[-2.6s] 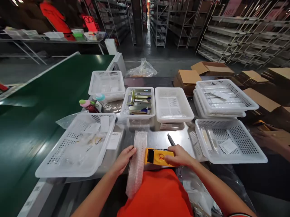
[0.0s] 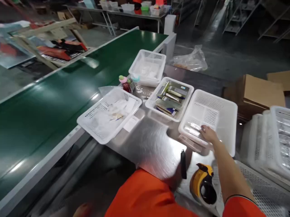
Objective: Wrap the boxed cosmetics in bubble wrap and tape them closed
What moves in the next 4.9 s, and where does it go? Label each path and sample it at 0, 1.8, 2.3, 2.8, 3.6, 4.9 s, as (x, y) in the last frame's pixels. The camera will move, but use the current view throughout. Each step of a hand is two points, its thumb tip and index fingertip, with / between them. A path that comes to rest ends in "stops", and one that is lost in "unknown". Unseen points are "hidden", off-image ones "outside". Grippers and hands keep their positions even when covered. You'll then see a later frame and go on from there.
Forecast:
slim cosmetics box: (190, 143) (190, 143) (190, 143) (190, 143) (187, 142) (154, 141)
bubble wrap sheet: hidden (99, 161) (119, 160) (108, 169) (136, 149) (124, 159)

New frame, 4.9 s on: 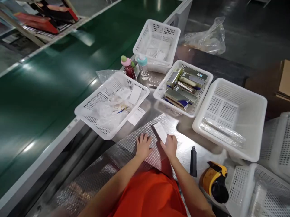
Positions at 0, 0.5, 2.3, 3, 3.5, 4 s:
left hand: (151, 148)/(151, 137) (151, 148)/(151, 137) (158, 137)/(157, 139) (158, 136)/(157, 140) (161, 135)/(161, 138) (159, 132)/(159, 137)

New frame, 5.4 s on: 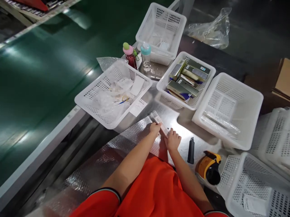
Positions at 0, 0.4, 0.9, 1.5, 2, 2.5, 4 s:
slim cosmetics box: (163, 127) (159, 128) (157, 129) (144, 132) (164, 126) (164, 129) (164, 129)
bubble wrap sheet: (129, 145) (128, 146) (126, 146) (112, 157) (132, 148) (135, 145) (135, 145)
black utility knife: (191, 151) (191, 151) (191, 151) (191, 151) (191, 151) (192, 148) (185, 172)
left hand: (161, 122)/(160, 125) (157, 125)/(157, 127) (155, 128)/(154, 129) (138, 138)/(140, 137) (148, 140)/(147, 128) (147, 137)/(149, 124) (146, 136)/(149, 122)
right hand: (167, 136)/(171, 129) (163, 138)/(165, 130) (159, 136)/(163, 130) (145, 139)/(147, 137) (161, 130)/(163, 128) (190, 147)/(196, 144) (186, 175)/(185, 167)

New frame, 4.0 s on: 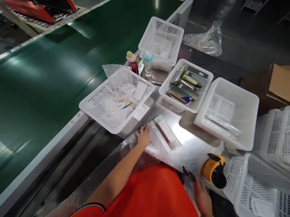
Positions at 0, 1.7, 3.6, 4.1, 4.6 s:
yellow tape dispenser: (214, 171) (214, 171) hidden (163, 154) (164, 157)
slim cosmetics box: (166, 133) (161, 133) (152, 133) (160, 136) (161, 139)
black utility knife: (190, 176) (191, 151) stops
left hand: (150, 141)/(152, 126) (161, 131)/(162, 132) (155, 134)/(162, 126) (158, 137)/(163, 132) (168, 140)/(164, 138)

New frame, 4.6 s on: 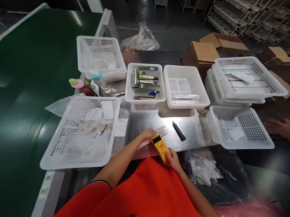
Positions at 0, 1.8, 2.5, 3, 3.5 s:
yellow tape dispenser: (161, 148) (177, 139) (174, 138) (193, 130) (201, 130)
slim cosmetics box: (152, 137) (145, 146) (153, 141) (158, 139) (156, 135)
left hand: (157, 133)/(154, 134) (144, 133)/(150, 134) (163, 130)/(158, 128) (165, 129)/(162, 125) (156, 124)/(156, 120)
right hand: (165, 151)/(164, 153) (182, 138)/(186, 141) (177, 136)/(184, 142) (194, 131)/(199, 134) (196, 131)/(199, 128)

